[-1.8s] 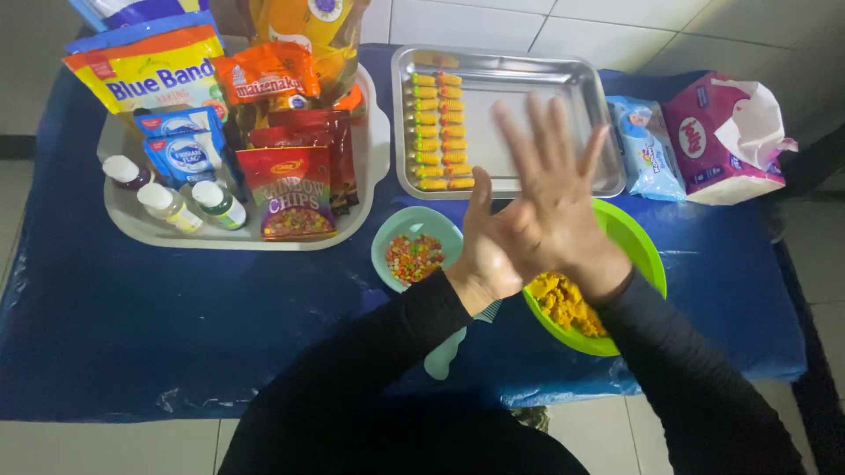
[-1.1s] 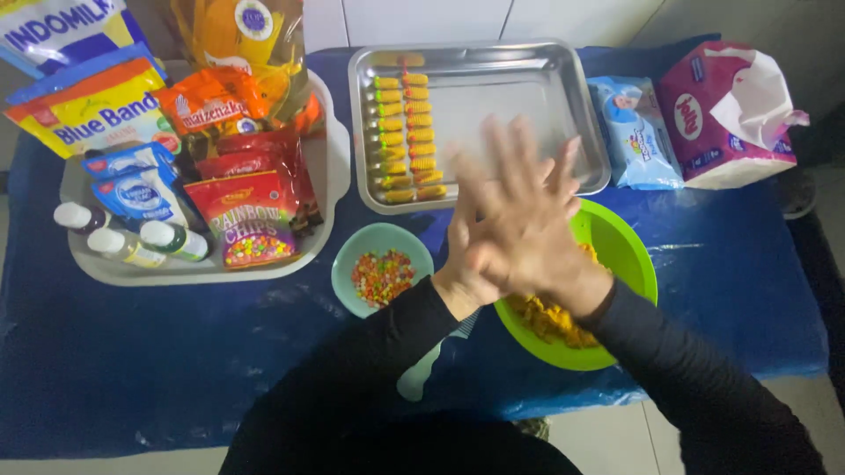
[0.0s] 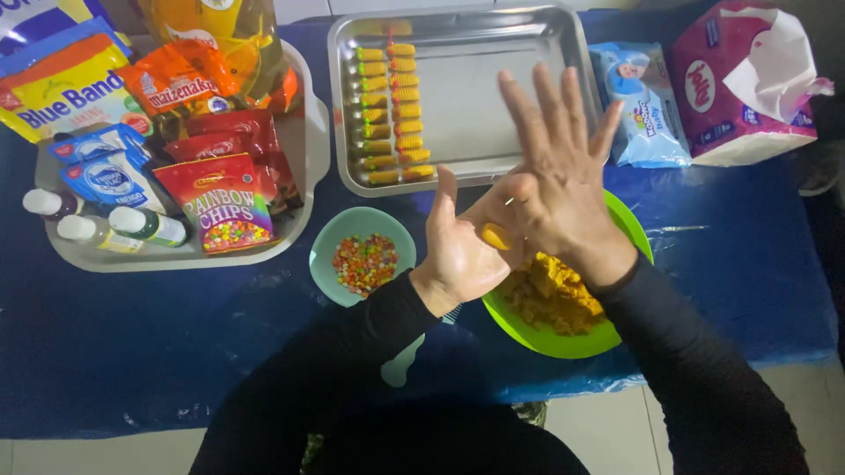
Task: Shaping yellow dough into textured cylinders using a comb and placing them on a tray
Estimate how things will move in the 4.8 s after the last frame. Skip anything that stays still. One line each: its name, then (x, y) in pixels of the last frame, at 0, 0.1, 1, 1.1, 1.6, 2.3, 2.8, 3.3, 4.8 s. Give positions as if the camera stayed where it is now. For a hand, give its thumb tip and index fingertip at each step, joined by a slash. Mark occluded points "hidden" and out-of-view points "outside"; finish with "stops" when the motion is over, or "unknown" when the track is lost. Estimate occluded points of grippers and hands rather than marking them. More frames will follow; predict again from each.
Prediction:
light blue plastic comb: (413, 343) (413, 343) (413, 343) (413, 343) (413, 343) (465, 266) (442, 318) (562, 259) (544, 248)
ridged yellow dough cylinder: (496, 236) (494, 234) (475, 214) (476, 214) (674, 218) (692, 238) (694, 246) (602, 233) hidden
left hand: (445, 163)/(544, 156) (447, 166)/(546, 159) (411, 149)/(501, 121) (419, 152)/(499, 119) (489, 267)/(468, 199) (462, 290)/(460, 216) (450, 298)/(446, 241) (531, 210)/(545, 173) (544, 237)/(553, 194)
right hand: (512, 183)/(504, 79) (473, 236)/(462, 124) (490, 209)/(493, 168) (474, 235)/(482, 188) (661, 223)/(670, 220) (686, 243)/(690, 241) (685, 248)/(691, 245) (603, 245)/(607, 235) (580, 161)/(573, 132)

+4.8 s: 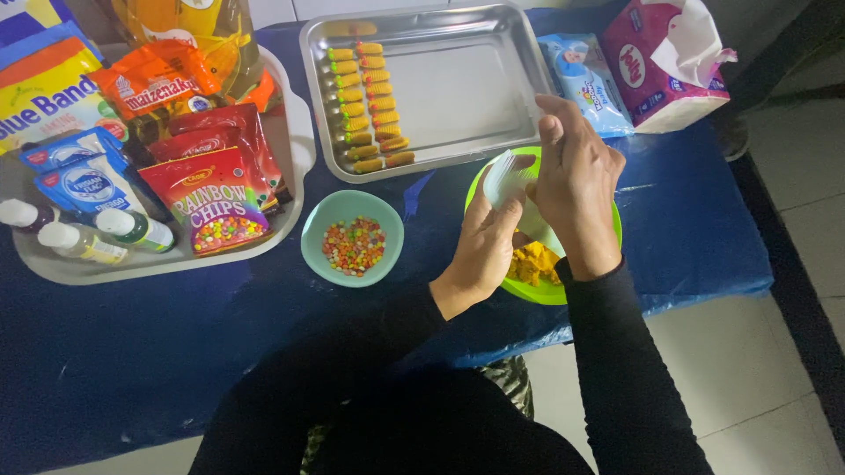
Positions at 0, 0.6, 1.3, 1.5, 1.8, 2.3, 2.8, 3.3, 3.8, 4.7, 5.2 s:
light blue plastic comb: (523, 205) (509, 193) (430, 236) (429, 258) (433, 290) stops
ridged yellow dough cylinder: hidden hidden (509, 181) (516, 196) (483, 216) (378, 232) (337, 232) (280, 221) (267, 220) stops
left hand: (523, 191)/(525, 154) (493, 167)/(496, 139) (432, 185)/(426, 134) (433, 209)/(444, 157) (444, 186)/(464, 143) (339, 169)/(426, 170) (311, 161)/(386, 167) (226, 169)/(314, 142) (195, 175)/(296, 138) (195, 177)/(286, 135) (202, 178)/(290, 135)
right hand: (548, 114)/(537, 96) (532, 187)/(525, 161) (513, 193)/(511, 176) (522, 208)/(521, 188) (481, 230)/(484, 209) (386, 256)/(375, 214) (338, 240)/(312, 211) (369, 219)/(363, 228) (362, 218)/(360, 222) (350, 223)/(351, 228) (344, 225)/(351, 234)

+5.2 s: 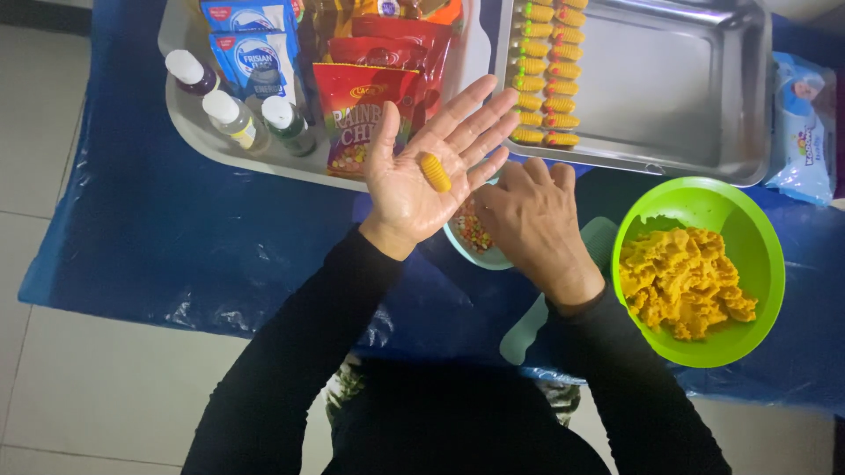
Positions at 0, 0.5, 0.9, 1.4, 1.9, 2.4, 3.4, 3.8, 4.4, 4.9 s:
ridged yellow dough cylinder: (434, 172) (437, 171) (436, 172) (439, 172) (444, 175) (441, 175) (440, 185) (437, 183) (445, 187) (438, 179)
left hand: (387, 102)/(489, 84) (394, 115)/(493, 94) (401, 118)/(493, 96) (390, 109)/(484, 82) (397, 113)/(486, 78) (394, 112)/(480, 75) (414, 120)/(503, 101) (416, 126)/(509, 103) (426, 140)/(524, 120) (392, 120)/(494, 89)
right hand: (489, 198)/(493, 210) (480, 192)/(483, 196) (486, 187)/(483, 185) (530, 190)/(522, 187) (503, 201)/(509, 210) (496, 194)/(498, 203) (459, 196)/(468, 189) (453, 191)/(458, 187) (450, 190)/(466, 187) (495, 203)/(501, 206)

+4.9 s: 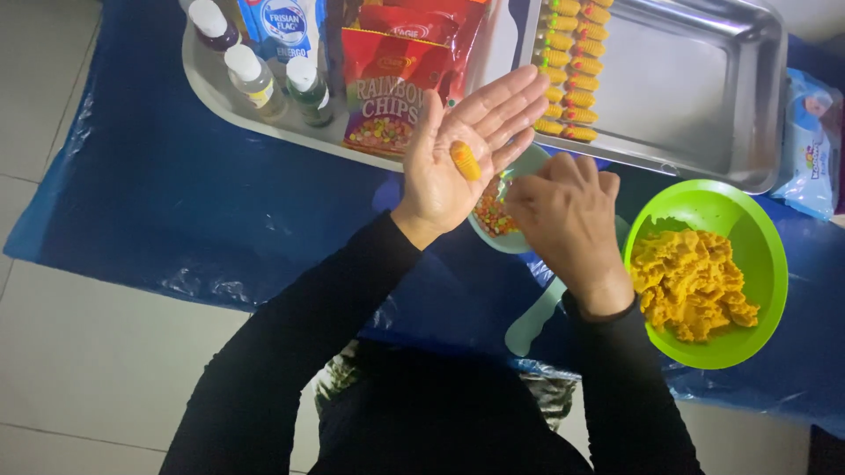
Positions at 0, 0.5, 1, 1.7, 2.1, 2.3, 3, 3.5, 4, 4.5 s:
ridged yellow dough cylinder: (465, 161) (470, 168) (497, 196) (501, 215) (499, 224) (494, 202) (594, 163) (617, 142) stops
tiny orange candy chip: (461, 153) (467, 159) (494, 182) (495, 202) (491, 209) (483, 192) hidden hidden hidden hidden
left hand: (426, 96)/(528, 75) (438, 98)/(539, 83) (500, 119)/(585, 144) (506, 136)/(585, 168) (510, 143)/(579, 182) (474, 111)/(577, 134) (454, 151)/(516, 82) (472, 154)/(510, 135) (477, 156)/(512, 145) (476, 154)/(511, 146)
right hand: (512, 195)/(516, 199) (510, 194)/(517, 194) (516, 193)/(512, 183) (524, 194)/(513, 191) (521, 199)/(524, 210) (550, 177)/(551, 176) (576, 182)/(590, 169) (621, 139)/(623, 138) (620, 123)/(606, 129) (620, 127)/(610, 137)

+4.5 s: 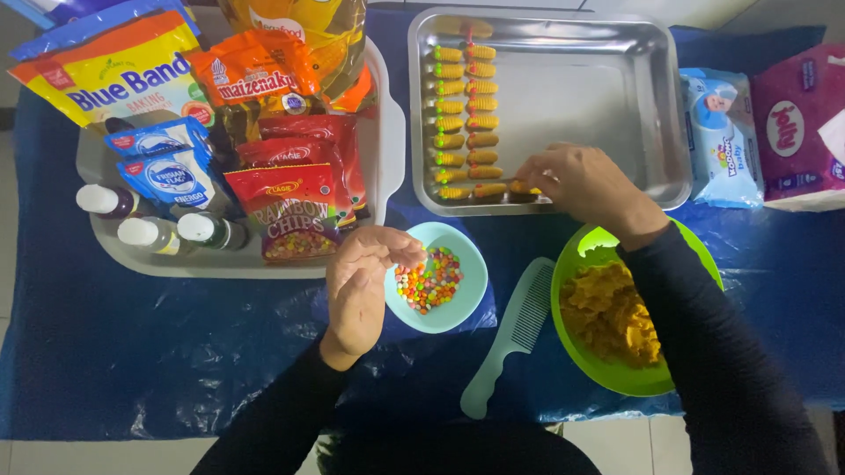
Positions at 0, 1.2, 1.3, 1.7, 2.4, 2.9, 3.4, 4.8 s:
small yellow dough lump: hidden hidden hidden hidden (698, 313) (657, 291) (654, 295) (661, 292)
left hand: (360, 274)/(403, 244) (454, 314)/(471, 295) (526, 333)/(540, 319) (680, 334)/(693, 319) (706, 259)/(748, 259) (674, 230)/(726, 237) (668, 233)/(719, 237) (642, 208)/(741, 231)
right hand: (525, 175)/(520, 183) (697, 331)/(708, 305) (692, 331)/(707, 310) (682, 322)/(698, 324) (691, 317)/(708, 297) (679, 336)/(699, 317) (704, 320)/(707, 325) (713, 346)/(730, 274)

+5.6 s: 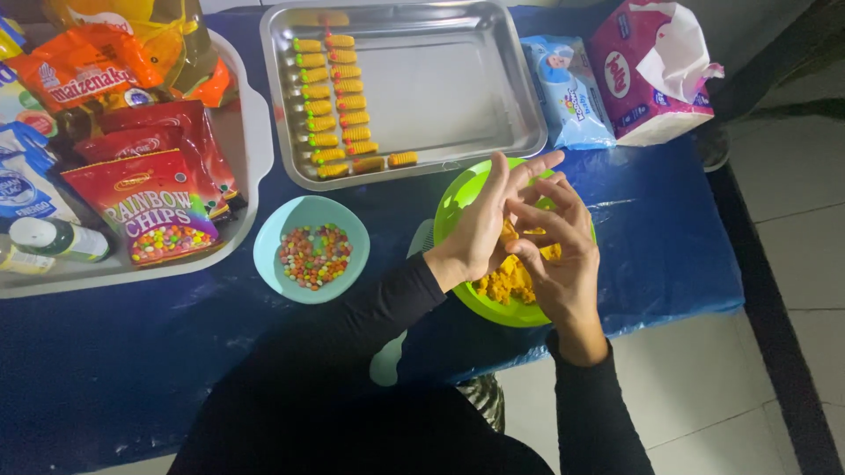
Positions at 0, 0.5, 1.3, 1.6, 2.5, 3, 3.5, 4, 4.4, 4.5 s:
left hand: (484, 150)/(558, 149) (483, 146)/(551, 153) (514, 135)/(586, 137) (528, 168)/(597, 163) (476, 144)/(576, 120) (482, 145)/(589, 139) (468, 143)/(528, 111) (463, 142)/(571, 156) (458, 141)/(569, 147) (456, 142)/(562, 145)
right hand: (507, 242)/(516, 203) (533, 233)/(528, 196) (550, 272)/(565, 126) (582, 241)/(590, 93) (478, 314)/(451, 149) (457, 293)/(419, 150) (469, 283)/(424, 152) (501, 193)/(507, 47) (522, 154)/(524, 40) (502, 171)/(510, 55)

